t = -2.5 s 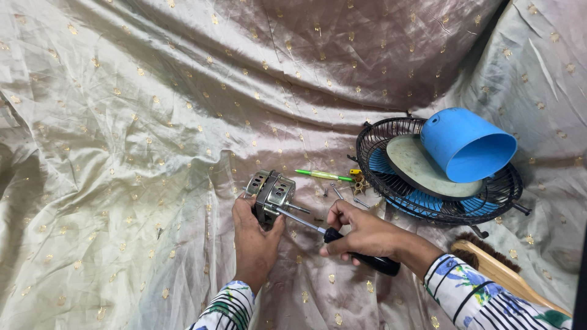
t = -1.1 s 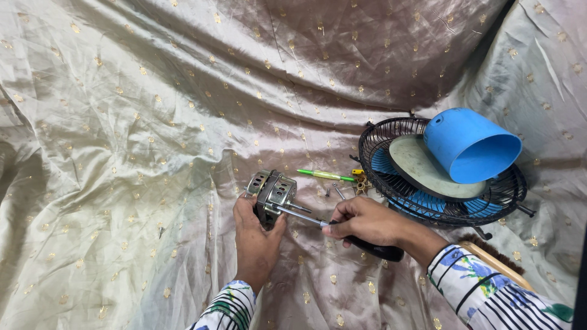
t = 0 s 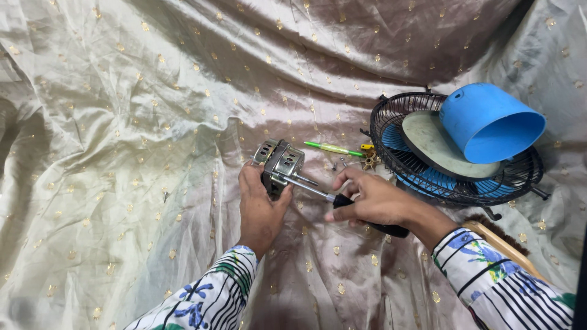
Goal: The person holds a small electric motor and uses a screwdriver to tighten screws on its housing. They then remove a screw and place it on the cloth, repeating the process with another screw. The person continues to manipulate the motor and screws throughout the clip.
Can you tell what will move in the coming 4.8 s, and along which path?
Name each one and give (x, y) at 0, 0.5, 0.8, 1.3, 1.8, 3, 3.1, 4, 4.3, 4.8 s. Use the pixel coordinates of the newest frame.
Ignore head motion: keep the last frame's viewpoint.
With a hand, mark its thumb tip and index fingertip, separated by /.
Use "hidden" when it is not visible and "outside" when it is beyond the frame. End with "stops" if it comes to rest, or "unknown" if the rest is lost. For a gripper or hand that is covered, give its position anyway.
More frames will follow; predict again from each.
right hand: (331, 218)/(336, 192) (332, 191)/(344, 207) (333, 216)/(349, 194) (332, 194)/(336, 197) (331, 194)/(340, 208) (330, 221)/(338, 195) (329, 216)/(341, 202) (329, 199)/(336, 190) (328, 213)/(336, 190) (330, 204)/(336, 193)

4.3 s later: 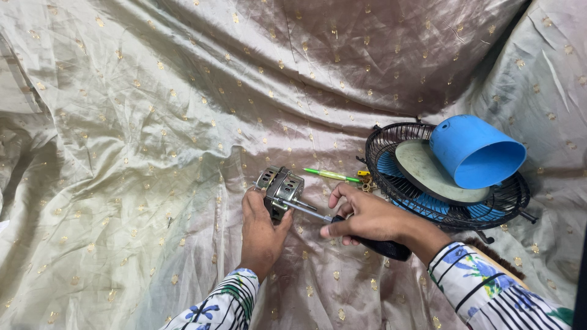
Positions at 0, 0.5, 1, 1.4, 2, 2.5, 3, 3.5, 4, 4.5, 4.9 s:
right hand: (326, 234)/(333, 211) (328, 225)/(334, 213) (330, 241)/(337, 216) (325, 215)/(336, 214) (329, 243)/(342, 226) (331, 220)/(334, 221) (329, 228)/(343, 226) (331, 237)/(340, 217) (332, 215)/(339, 230) (333, 240)/(345, 221) (331, 214)/(337, 231)

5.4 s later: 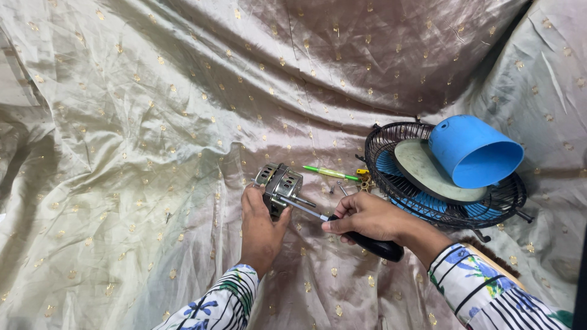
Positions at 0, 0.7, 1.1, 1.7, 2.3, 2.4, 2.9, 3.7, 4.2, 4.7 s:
small metal electric motor: (278, 186) (279, 187) (279, 187) (280, 186) (282, 185) (281, 185) (277, 177) stops
black-handled screwdriver: (338, 225) (339, 226) (340, 226) (341, 225) (341, 225) (340, 225) (335, 214) (333, 214) (335, 206) (332, 206)
left hand: (288, 210)/(263, 189) (288, 210)/(264, 190) (290, 210)/(264, 189) (290, 210)/(265, 188) (291, 209)/(265, 187) (291, 209)/(265, 186) (288, 196)/(265, 182) (285, 197)/(261, 175) stops
right hand: (325, 228)/(338, 228) (327, 226)/(336, 232) (327, 240)/(337, 222) (331, 213)/(331, 216) (329, 205)/(328, 222) (329, 206)/(327, 215) (320, 221)/(328, 211) (321, 224)/(333, 202) (320, 197)/(331, 215) (319, 215)/(330, 205)

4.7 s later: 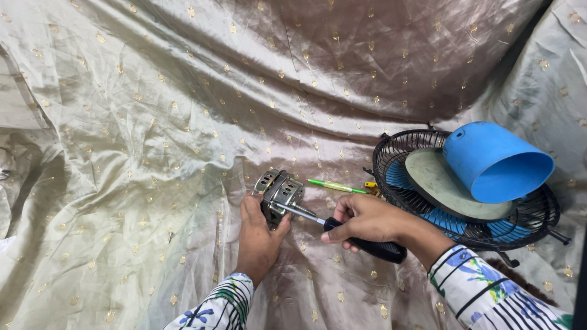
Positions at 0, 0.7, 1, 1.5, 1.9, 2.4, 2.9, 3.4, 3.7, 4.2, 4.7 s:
right hand: (325, 239)/(337, 227) (322, 244)/(339, 231) (324, 218)/(333, 235) (324, 239)/(343, 234) (326, 232)/(339, 219) (324, 223)/(337, 239) (326, 246)/(338, 223) (326, 222)/(338, 237) (326, 217)/(332, 225) (325, 236)/(337, 236) (322, 242)/(338, 228)

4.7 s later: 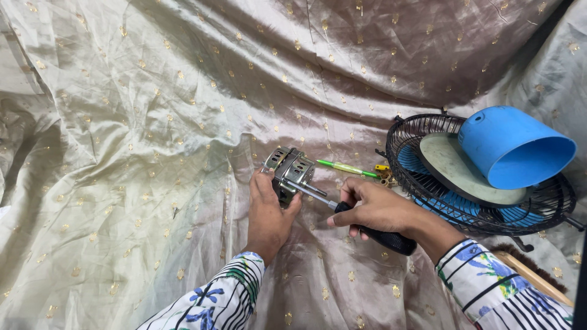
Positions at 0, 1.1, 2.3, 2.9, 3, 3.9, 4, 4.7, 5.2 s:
right hand: (330, 221)/(347, 209) (333, 204)/(341, 220) (328, 222)/(345, 215) (330, 227)/(342, 211) (332, 226)/(349, 211) (331, 211)/(346, 210) (331, 203)/(347, 212) (335, 215)/(346, 206) (333, 206)/(344, 210)

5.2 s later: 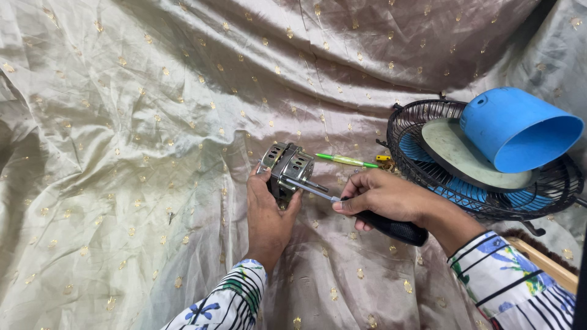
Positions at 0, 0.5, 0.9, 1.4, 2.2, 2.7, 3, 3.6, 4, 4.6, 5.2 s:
black-handled screwdriver: (354, 208) (351, 207) (347, 209) (348, 206) (347, 214) (342, 211) (342, 209) (347, 202) (365, 214) (369, 227) (369, 227)
left hand: (299, 194)/(267, 171) (297, 195)/(267, 171) (296, 197)/(259, 173) (297, 198)/(255, 164) (295, 199)/(253, 164) (294, 198)/(263, 168) (295, 199)/(264, 172) (297, 197)/(264, 167) stops
right hand: (336, 206)/(348, 209) (340, 193)/(346, 215) (328, 212)/(337, 205) (326, 207)/(348, 209) (329, 198)/(342, 217) (330, 217)/(341, 214) (329, 212)/(341, 212) (335, 204)/(341, 211) (359, 218)/(368, 226) (360, 204)/(373, 206) (368, 201)/(365, 193)

